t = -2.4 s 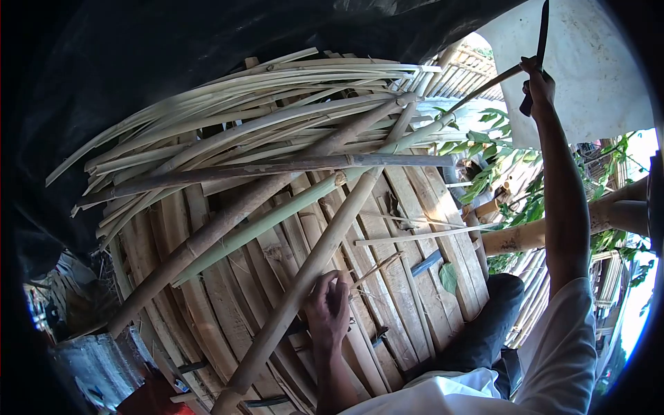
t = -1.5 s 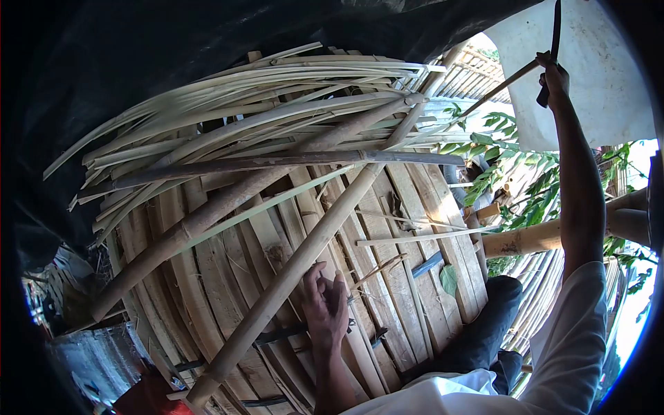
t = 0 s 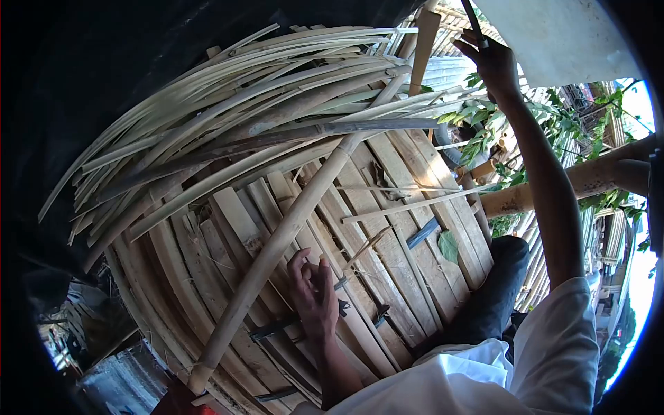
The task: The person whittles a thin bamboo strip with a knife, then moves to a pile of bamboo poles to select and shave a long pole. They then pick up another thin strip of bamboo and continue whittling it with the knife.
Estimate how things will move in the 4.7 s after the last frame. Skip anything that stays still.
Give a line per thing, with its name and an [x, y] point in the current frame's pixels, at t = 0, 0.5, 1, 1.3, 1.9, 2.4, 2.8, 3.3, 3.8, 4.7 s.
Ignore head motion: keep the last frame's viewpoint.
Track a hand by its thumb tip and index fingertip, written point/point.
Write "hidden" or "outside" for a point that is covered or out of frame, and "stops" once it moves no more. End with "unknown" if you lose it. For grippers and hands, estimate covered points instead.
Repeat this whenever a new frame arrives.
long-bladed knife with dark handle: [475, 25] [385, 197] [396, 200] [412, 225] [404, 245] [467, 195] [480, 214] [418, 232] [431, 145] [494, 312]
thin pale bamboo strip: [405, 189] [405, 189] [405, 189] [405, 189] [405, 189] [405, 189] [405, 189] [405, 189] [447, 165] [474, 256]
flat pale bamboo strip: [417, 204] [417, 204] [417, 204] [417, 204] [417, 204] [452, 244] [462, 262] [393, 237] [389, 244] [389, 244]
left hand: [324, 259]/[311, 248] [317, 259]/[287, 247] [323, 258]/[314, 248] [327, 257]/[320, 250] [327, 256]/[320, 249] [329, 255]/[321, 249] [331, 256]/[326, 249] [332, 256]/[326, 250] [332, 256]/[324, 249] [325, 245]/[315, 236]
right hand: [459, 41]/[464, 33] [407, 217]/[402, 202] [426, 217]/[422, 205] [424, 251]/[429, 238] [414, 273]/[425, 268] [455, 227]/[452, 230] [464, 242]/[457, 247] [418, 234]/[417, 235] [434, 168]/[434, 154] [482, 325]/[487, 307]

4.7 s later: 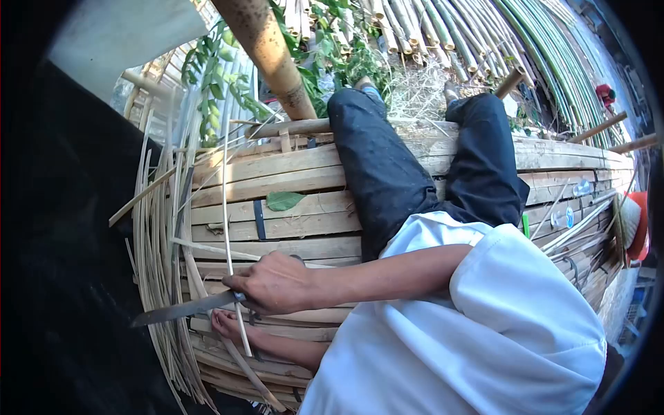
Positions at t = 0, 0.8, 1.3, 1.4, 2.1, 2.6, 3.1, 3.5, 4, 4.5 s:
long-bladed knife with dark handle: [207, 304] [412, 158] [419, 121] [414, 129] [420, 93] [441, 62] [393, 119] [399, 96] [398, 103] [403, 93]
thin pale bamboo strip: [227, 244] [398, 86] [450, 91] [447, 93] [432, 87] [398, 102] [410, 97] [405, 105] [416, 102] [415, 107]
left hand: [217, 304]/[217, 301] [389, 124]/[386, 122] [426, 121]/[432, 137] [426, 123]/[431, 141] [414, 110]/[417, 132] [383, 120]/[386, 140] [399, 115]/[390, 120] [394, 117]/[388, 136] [405, 118]/[398, 129] [404, 125]/[398, 135]
right hand: [248, 293]/[239, 279] [450, 180]/[435, 159] [446, 134]/[450, 125] [443, 139]/[447, 130] [449, 102]/[450, 100] [442, 77]/[441, 84] [422, 123]/[420, 119] [426, 107]/[429, 108] [425, 110]/[425, 109] [431, 103]/[436, 104]

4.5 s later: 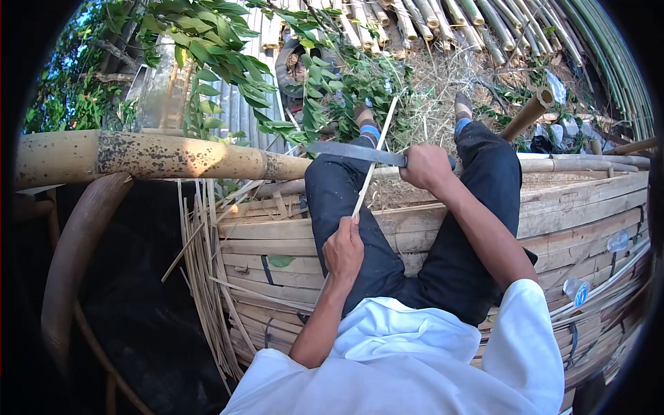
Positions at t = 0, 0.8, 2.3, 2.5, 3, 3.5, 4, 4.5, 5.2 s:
long-bladed knife with dark handle: [373, 156] [373, 173] [384, 126] [363, 185] [378, 136] [361, 187] [353, 198] [350, 196] [360, 182]
left hand: [356, 217]/[354, 225] [354, 214]/[352, 224] [344, 211]/[348, 230] stops
right hand: [409, 164]/[419, 161] [409, 168]/[417, 166] [408, 147]/[416, 145] [396, 176]/[398, 169] [401, 153]/[404, 149] [392, 183]/[394, 174] [384, 191]/[387, 184] [383, 191]/[385, 182] [389, 176]/[392, 169]

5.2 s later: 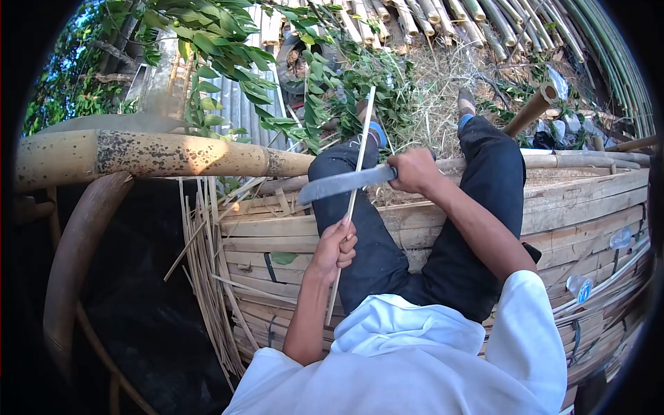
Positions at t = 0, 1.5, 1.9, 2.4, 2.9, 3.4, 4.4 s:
long-bladed knife with dark handle: [363, 178] [394, 106] [428, 94] [362, 146] [365, 164] [371, 159] [380, 213]
thin pale bamboo strip: [351, 205] [359, 227] [372, 222] [354, 235] [352, 241] [354, 243] [293, 277]
left hand: [346, 214]/[349, 234] [355, 234]/[356, 252] [366, 227]/[369, 244] [367, 206]/[368, 217] [364, 210]/[361, 220] [365, 213]/[363, 222] [350, 244]/[348, 240]
right hand: [393, 171]/[395, 165] [411, 139]/[418, 136] [413, 113]/[409, 126] [374, 169]/[381, 171] [393, 172]/[399, 170] [400, 166]/[410, 164] [381, 236]/[382, 212]

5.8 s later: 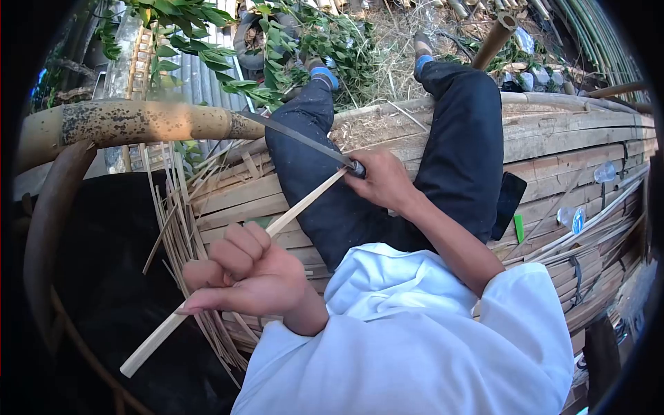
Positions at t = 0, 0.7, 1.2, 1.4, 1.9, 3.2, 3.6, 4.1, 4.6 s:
long-bladed knife with dark handle: [316, 146] [398, 61] [539, 75] [524, 63] [510, 48] [506, 32] stops
thin pale bamboo strip: [265, 234] [268, 125] outside outside outside outside outside outside outside
left hand: [181, 309]/[227, 275] [80, 272]/[163, 203] unknown
right hand: [350, 177]/[350, 163] [408, 118]/[427, 69] [522, 108]/[523, 100] [516, 100]/[517, 93] [508, 76]/[508, 75] [510, 58]/[513, 69] [507, 62]/[513, 67] [508, 57]/[511, 57] [513, 59]/[513, 59]

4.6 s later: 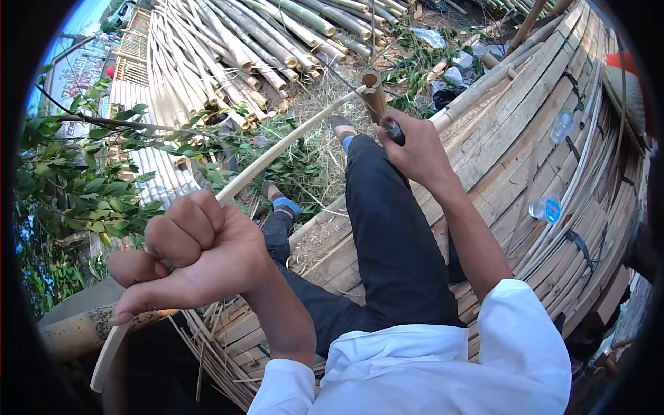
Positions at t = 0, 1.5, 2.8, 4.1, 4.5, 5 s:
long-bladed knife with dark handle: [363, 100] [361, 100] [358, 92] [357, 80] [361, 90] [358, 86]
thin pale bamboo strip: [220, 200] [236, 212] [232, 235] [236, 242] stops
left hand: [111, 317]/[164, 264] [140, 344]/[184, 282] [171, 337]/[199, 284] [178, 338]/[210, 290] unknown
right hand: [384, 129]/[387, 124] [383, 127]/[388, 123] [377, 137]/[390, 140] [373, 121]/[384, 126] [376, 123]/[386, 126] [370, 123]/[380, 126]

